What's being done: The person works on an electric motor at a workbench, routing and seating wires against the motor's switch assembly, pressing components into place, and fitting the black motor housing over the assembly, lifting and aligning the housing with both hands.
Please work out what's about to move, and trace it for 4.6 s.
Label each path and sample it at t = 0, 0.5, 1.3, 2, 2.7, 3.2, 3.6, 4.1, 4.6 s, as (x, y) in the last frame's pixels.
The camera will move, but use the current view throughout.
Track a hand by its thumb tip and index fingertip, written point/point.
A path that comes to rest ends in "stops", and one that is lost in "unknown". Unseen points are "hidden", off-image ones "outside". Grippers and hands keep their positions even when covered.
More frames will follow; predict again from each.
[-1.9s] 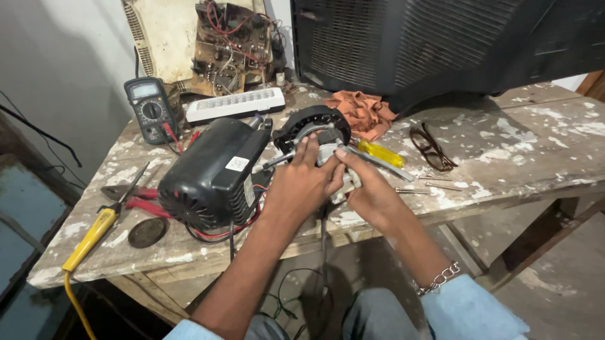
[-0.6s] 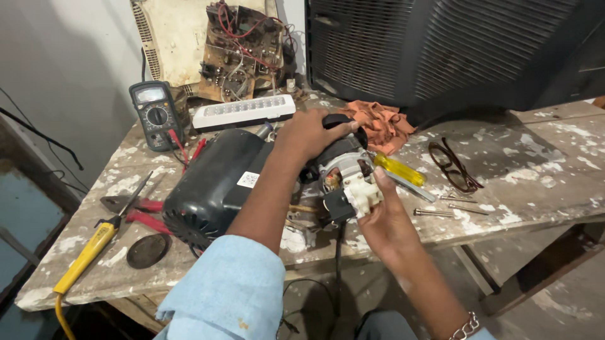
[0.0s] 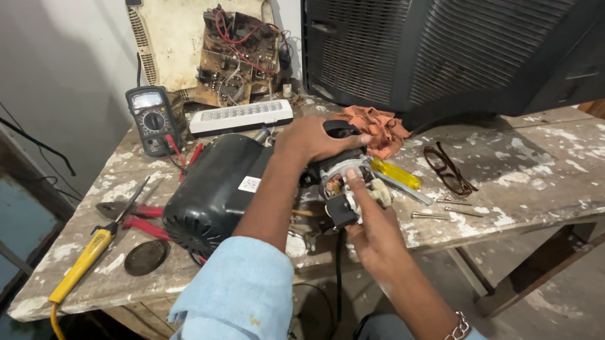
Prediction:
electric motor with switch assembly: (344, 174) (343, 170) (343, 168) (344, 165) (354, 161) (354, 161) (352, 162) stops
left hand: (367, 144)/(349, 127) (359, 131)/(327, 120) (360, 131)/(330, 121) (357, 127)/(328, 121) (359, 124)/(323, 127) stops
right hand: (352, 182)/(354, 179) (356, 174)/(354, 171) (355, 172)/(358, 173) (346, 171)/(348, 162) (367, 160)/(360, 162) (370, 158)/(362, 161) (372, 170)/(360, 171) (376, 175)/(367, 176) (368, 220)/(367, 151)

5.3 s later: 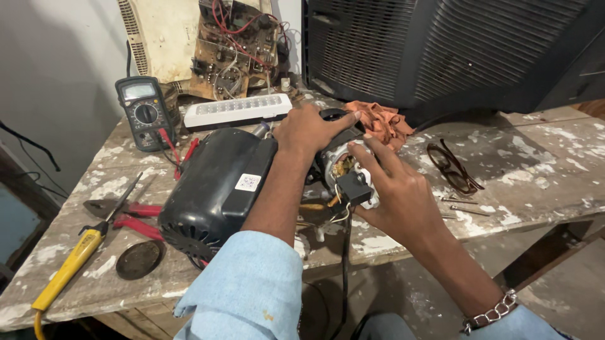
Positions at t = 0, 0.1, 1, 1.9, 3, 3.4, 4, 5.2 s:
right hand: (351, 210)/(352, 146) (351, 209)/(353, 145) (352, 205)/(354, 145) (361, 202)/(353, 145) (363, 199)/(357, 142) (363, 199)/(361, 142) (370, 199)/(368, 143) (370, 206)/(361, 141)

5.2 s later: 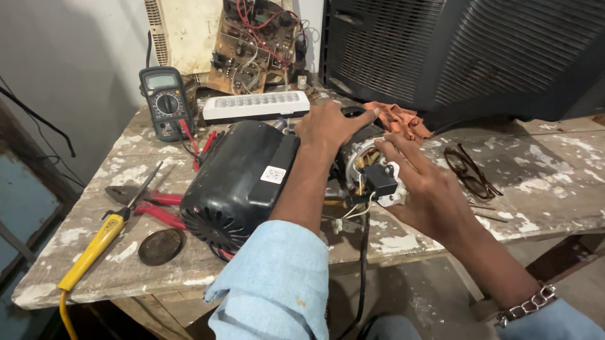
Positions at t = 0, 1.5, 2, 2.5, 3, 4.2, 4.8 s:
right hand: (383, 207)/(378, 141) (380, 205)/(381, 137) (376, 202)/(384, 140) (394, 204)/(379, 144) (404, 197)/(377, 149) (388, 214)/(366, 148) (409, 188)/(364, 157)

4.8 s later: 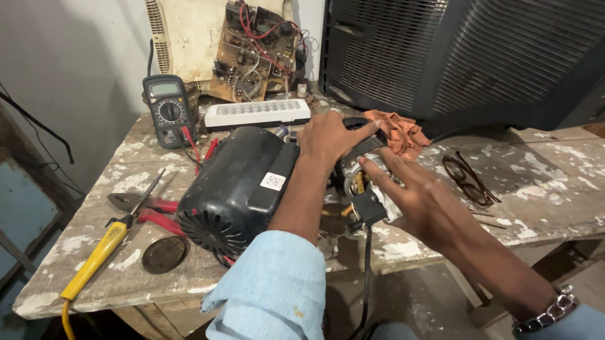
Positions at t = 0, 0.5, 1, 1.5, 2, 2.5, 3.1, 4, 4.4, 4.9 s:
electric motor with switch assembly: (364, 173) (371, 171) (369, 169) (367, 170) (365, 165) (366, 165) (374, 165) stops
left hand: (377, 129)/(347, 122) (376, 127)/(351, 117) (374, 127)/(345, 120) (373, 127)/(345, 117) (385, 132)/(348, 116) (380, 148)/(355, 108) (382, 144)/(369, 117) (380, 142)/(368, 117) (377, 140)/(364, 116) (376, 139)/(363, 116)
right hand: (409, 195)/(364, 165) (376, 229)/(394, 141) (369, 225)/(388, 145) (369, 226)/(392, 153) (367, 218)/(384, 153) (369, 216)/(383, 153) (384, 217)/(393, 143) (390, 213)/(399, 159) (381, 197)/(387, 168) (374, 197)/(433, 133)

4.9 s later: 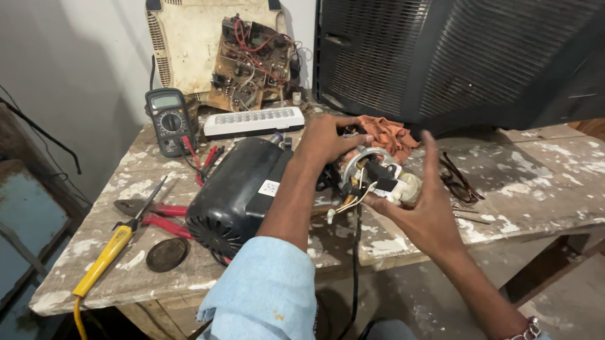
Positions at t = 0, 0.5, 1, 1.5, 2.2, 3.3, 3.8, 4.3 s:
electric motor with switch assembly: (371, 167) (365, 168) (366, 168) (367, 167) (368, 163) (364, 160) (362, 157) (360, 151)
black vented motor housing: (238, 195) (238, 195) (238, 195) (238, 195) (229, 200) (293, 212) (297, 212) (296, 204)
left hand: (369, 143)/(357, 121) (366, 142)/(353, 120) (369, 144)/(357, 122) (370, 143)/(357, 122) (371, 143)/(356, 121) (349, 144)/(346, 123) (345, 141)/(340, 127) (344, 137)/(342, 126)
right hand: (367, 198)/(422, 136) (385, 214)/(384, 151) (360, 209)/(382, 152) (355, 197)/(381, 170) (354, 192)/(374, 174) (355, 186)/(380, 184) (353, 188)/(391, 177) (350, 181)/(370, 145)

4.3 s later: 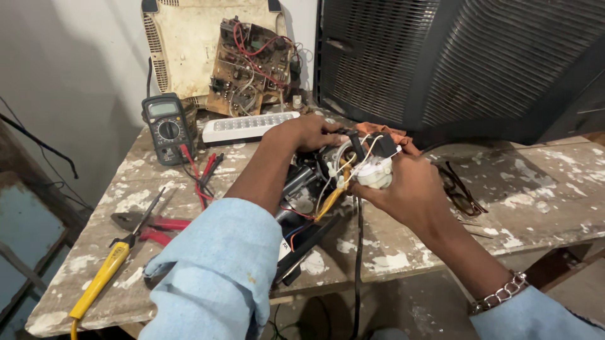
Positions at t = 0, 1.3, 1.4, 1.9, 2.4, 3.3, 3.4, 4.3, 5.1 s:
electric motor with switch assembly: (361, 157) (351, 167) (351, 168) (345, 159) (344, 160) (343, 156) (344, 156) (348, 173) (346, 180)
black vented motor housing: (296, 215) (287, 216) (286, 216) (281, 210) (281, 210) (280, 207) (281, 206) (268, 221) (267, 224)
left hand: (345, 141)/(343, 129) (331, 173)/(340, 132) (329, 173)/(338, 133) (322, 160)/(325, 142) (319, 160)/(323, 139) (317, 155)/(321, 141) (318, 155)/(320, 143) (322, 177)/(320, 155) (321, 187)/(314, 164)
right hand: (351, 188)/(371, 153) (359, 200)/(374, 186) (353, 199)/(371, 181) (365, 201)/(373, 163) (358, 214)/(384, 142) (339, 191)/(357, 150) (339, 192)/(357, 152) (354, 202)/(366, 166) (359, 235)/(371, 170)

